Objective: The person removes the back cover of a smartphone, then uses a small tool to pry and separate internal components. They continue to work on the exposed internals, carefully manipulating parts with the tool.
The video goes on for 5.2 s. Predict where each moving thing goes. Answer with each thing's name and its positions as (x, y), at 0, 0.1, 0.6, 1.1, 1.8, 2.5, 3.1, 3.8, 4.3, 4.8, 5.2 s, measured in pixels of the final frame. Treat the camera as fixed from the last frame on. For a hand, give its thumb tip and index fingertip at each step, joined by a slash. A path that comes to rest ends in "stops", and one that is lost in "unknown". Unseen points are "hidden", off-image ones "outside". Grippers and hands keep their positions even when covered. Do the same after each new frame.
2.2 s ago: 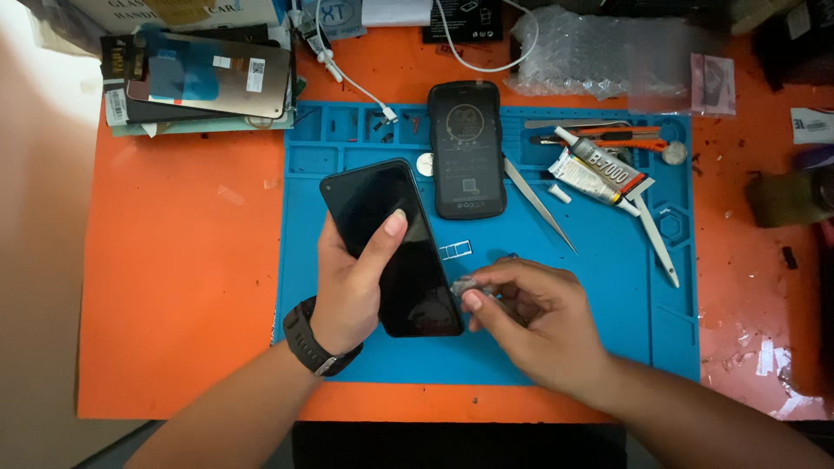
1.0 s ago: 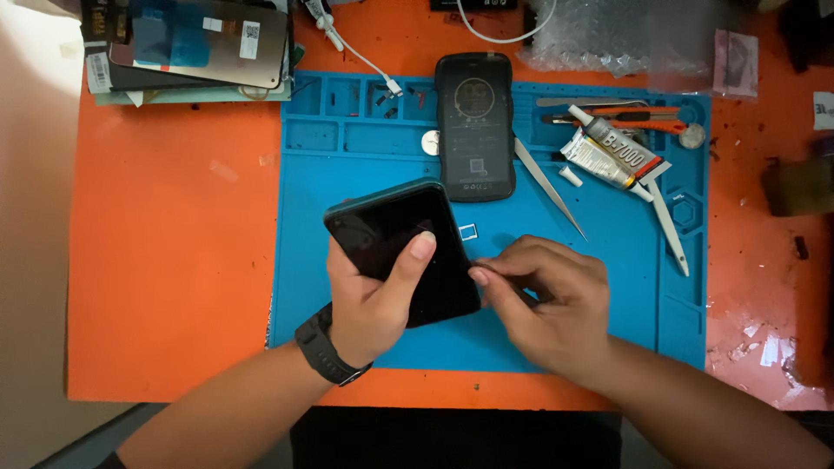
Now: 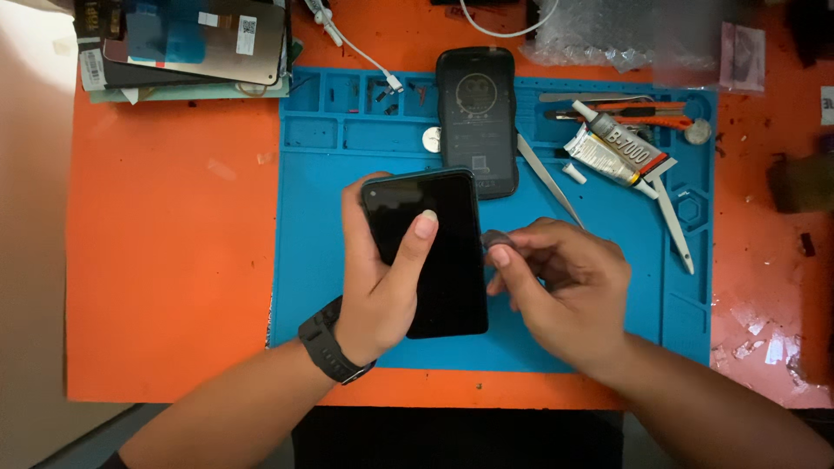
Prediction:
black smartphone: (430, 254) (430, 255) (436, 262) (445, 266) (447, 269) (460, 273) (461, 281) (457, 307) (456, 285) (450, 260) (440, 251)
flat metal pry tool: (511, 248) (511, 247) (517, 244) (523, 243) (527, 242) (549, 233) (560, 250) (534, 286) (550, 261) (529, 233) (534, 246)
left hand: (419, 217)/(407, 190) (425, 220)/(407, 191) (428, 223)/(415, 198) (447, 237)/(426, 207) (451, 238)/(429, 206) (478, 264)/(451, 213) (479, 287)/(460, 228) (489, 363)/(461, 248) (484, 339)/(461, 229) (449, 289)/(468, 195) (452, 276)/(453, 186)
right hand: (498, 249)/(501, 244) (496, 249)/(496, 244) (504, 247)/(507, 244) (508, 242)/(514, 241) (513, 241)/(517, 244) (522, 228)/(536, 241) (538, 259)/(542, 253) (532, 307)/(476, 278) (544, 266)/(507, 235) (513, 236)/(503, 225) (509, 242)/(501, 242)

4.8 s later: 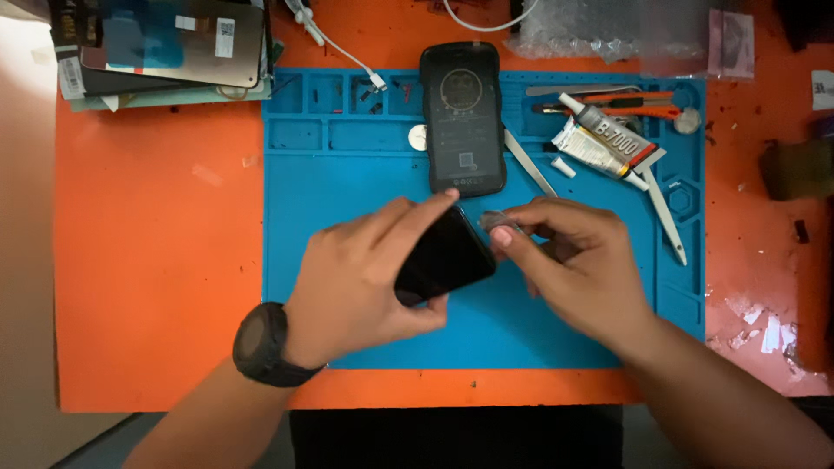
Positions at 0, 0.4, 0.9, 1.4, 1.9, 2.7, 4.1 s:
black smartphone: (437, 261) (425, 252) (427, 267) (429, 277) (429, 290) (416, 302) (378, 265)
flat metal pry tool: (515, 231) (520, 244) (522, 264) (526, 263) (541, 262) (540, 293) (489, 294)
left hand: (437, 290)/(451, 194) (439, 277)/(436, 186) (441, 289)/(447, 203) (452, 288)/(461, 219) (450, 302)/(477, 245) (474, 311)/(479, 304) (382, 267)/(363, 144)
right hand: (499, 235)/(489, 223) (495, 240)/(487, 241) (481, 256)/(481, 244) (486, 256)/(484, 246) (492, 269)/(489, 260) (519, 313)/(516, 304) (438, 362)/(431, 238)

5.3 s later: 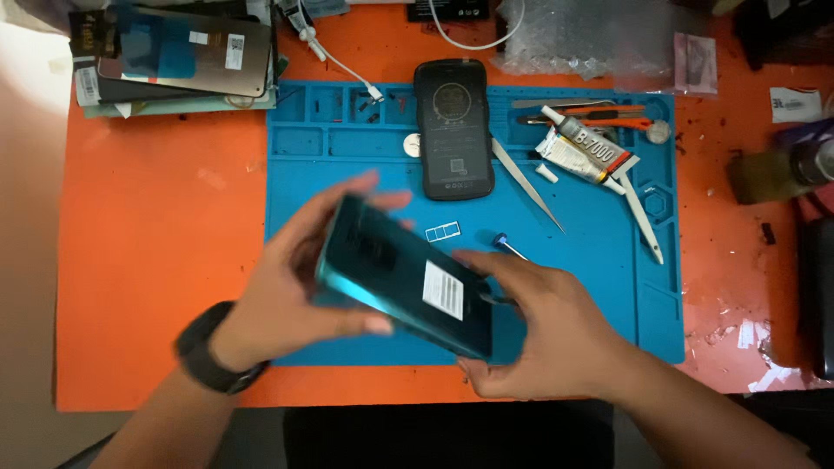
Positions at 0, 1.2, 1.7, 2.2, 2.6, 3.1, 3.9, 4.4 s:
black smartphone: (407, 292) (427, 309) (427, 309) (427, 309) (427, 309) (427, 309) (432, 310) (437, 323)
teal phone back cover: (407, 276) (450, 232) (438, 195) (422, 181) (357, 132) (349, 128) (341, 199) (341, 199)
flat metal pry tool: (498, 297) (560, 253) (578, 217) (549, 241) (565, 225) (551, 208) (500, 227) (507, 229)
small screwdriver with blue cap: (515, 251) (515, 251) (515, 251) (515, 251) (515, 251) (515, 251) (515, 251) (559, 237)
left hand: (380, 326)/(369, 180) (363, 238)/(366, 233) (362, 184)/(357, 213) (385, 234)/(402, 186) (306, 154)/(302, 131) (312, 152)/(296, 126) (430, 361)/(443, 261) (453, 394)/(515, 319)
right hand: (463, 365)/(456, 254) (519, 270)/(502, 226) (522, 205)/(521, 172) (492, 246)/(507, 222) (506, 223)/(507, 205) (509, 215)/(515, 182) (499, 280)/(523, 249) (537, 239)/(530, 229)

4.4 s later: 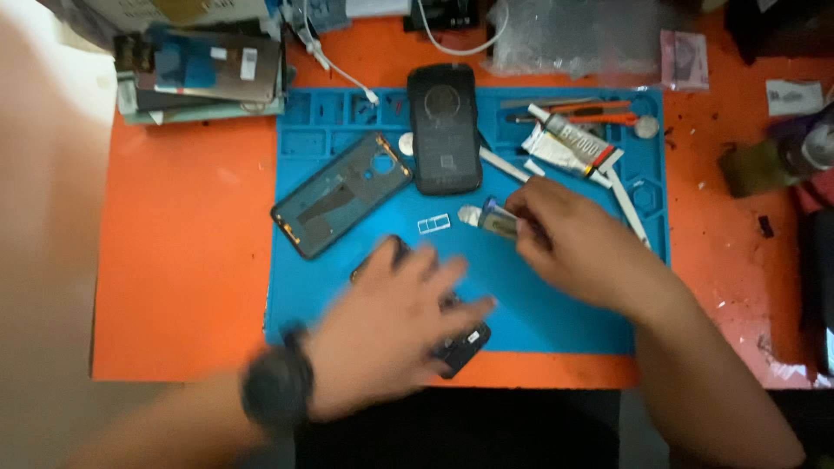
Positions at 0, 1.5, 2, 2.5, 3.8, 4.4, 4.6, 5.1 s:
black smartphone: (424, 309) (415, 289) (421, 278) (421, 278) (416, 279) (415, 282) (416, 280) (417, 275)
small screwdriver with blue cap: (511, 218) (481, 196) (464, 205) (425, 203) (417, 228) (419, 236) (422, 232) (435, 230)
left hand: (438, 376)/(497, 306) (378, 326)/(426, 282) (413, 315)/(435, 265) (410, 313)/(432, 263) (408, 314)/(426, 265) (410, 316)/(430, 266) (412, 319)/(433, 260) (422, 283)/(424, 240)
right hand: (518, 230)/(512, 222) (499, 203)/(529, 161) (490, 232)/(523, 178) (459, 241)/(478, 198) (483, 248)/(466, 226) (463, 261)/(462, 240) (469, 260)/(460, 237) (477, 246)/(472, 236)

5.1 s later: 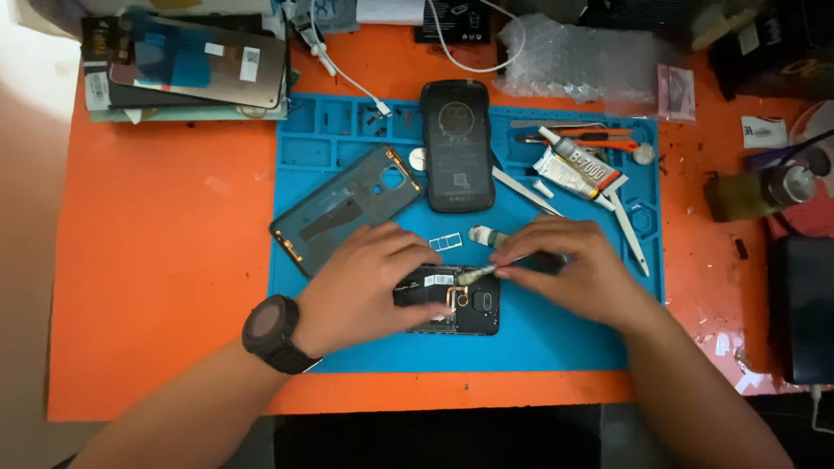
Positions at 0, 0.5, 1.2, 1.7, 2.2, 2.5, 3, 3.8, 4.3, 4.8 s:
small screwdriver with blue cap: (498, 268) (508, 258) (581, 252) (554, 274) (517, 276) (508, 273) (507, 275) (507, 277) (516, 274) (547, 264)
left hand: (441, 308)/(441, 263) (429, 340)/(431, 267) (437, 340)/(456, 287) (436, 349)/(462, 283) (437, 347)/(460, 285) (438, 344)/(462, 283) (437, 346)/(456, 287) (433, 348)/(457, 286) (433, 347)/(458, 286) (443, 340)/(454, 277)
right hand: (497, 271)/(494, 261) (507, 262)/(496, 259) (541, 245)/(543, 243) (527, 283)/(541, 270) (519, 286)/(541, 285) (521, 292)/(518, 275) (514, 284)/(547, 275) (573, 288)/(514, 268) (524, 282)/(500, 241) (543, 285)/(531, 268)

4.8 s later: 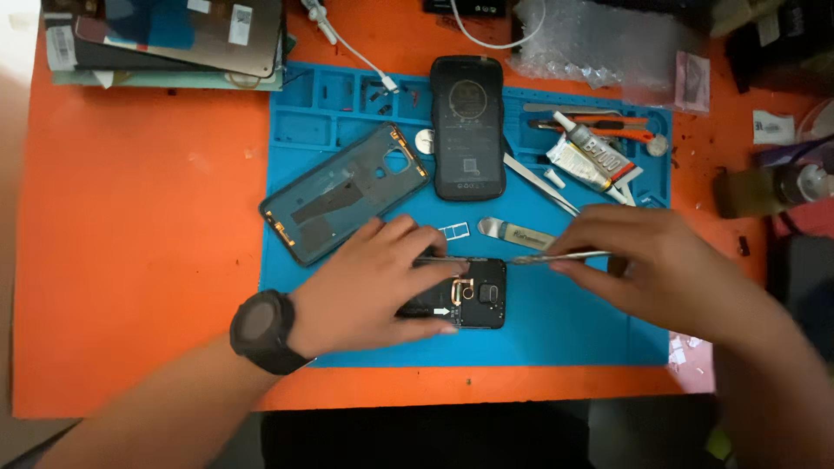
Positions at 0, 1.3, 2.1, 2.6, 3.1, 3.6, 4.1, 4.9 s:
small screwdriver with blue cap: (563, 257) (547, 284) (497, 280) (500, 281) (509, 275) (518, 269) (528, 263) (519, 264)
left hand: (450, 333)/(462, 267) (461, 340)/(475, 268) (453, 337)/(459, 273) (453, 338)/(461, 273) (454, 336)/(460, 275) (453, 337)/(460, 273) (458, 300)/(459, 264) (474, 301)/(479, 227)
right hand: (558, 279)/(545, 261) (522, 293)/(526, 276) (493, 288)/(528, 288) (500, 292)/(525, 282) (583, 304)/(495, 276) (573, 293)/(500, 274) (526, 279)/(516, 257) (512, 276)/(505, 253)

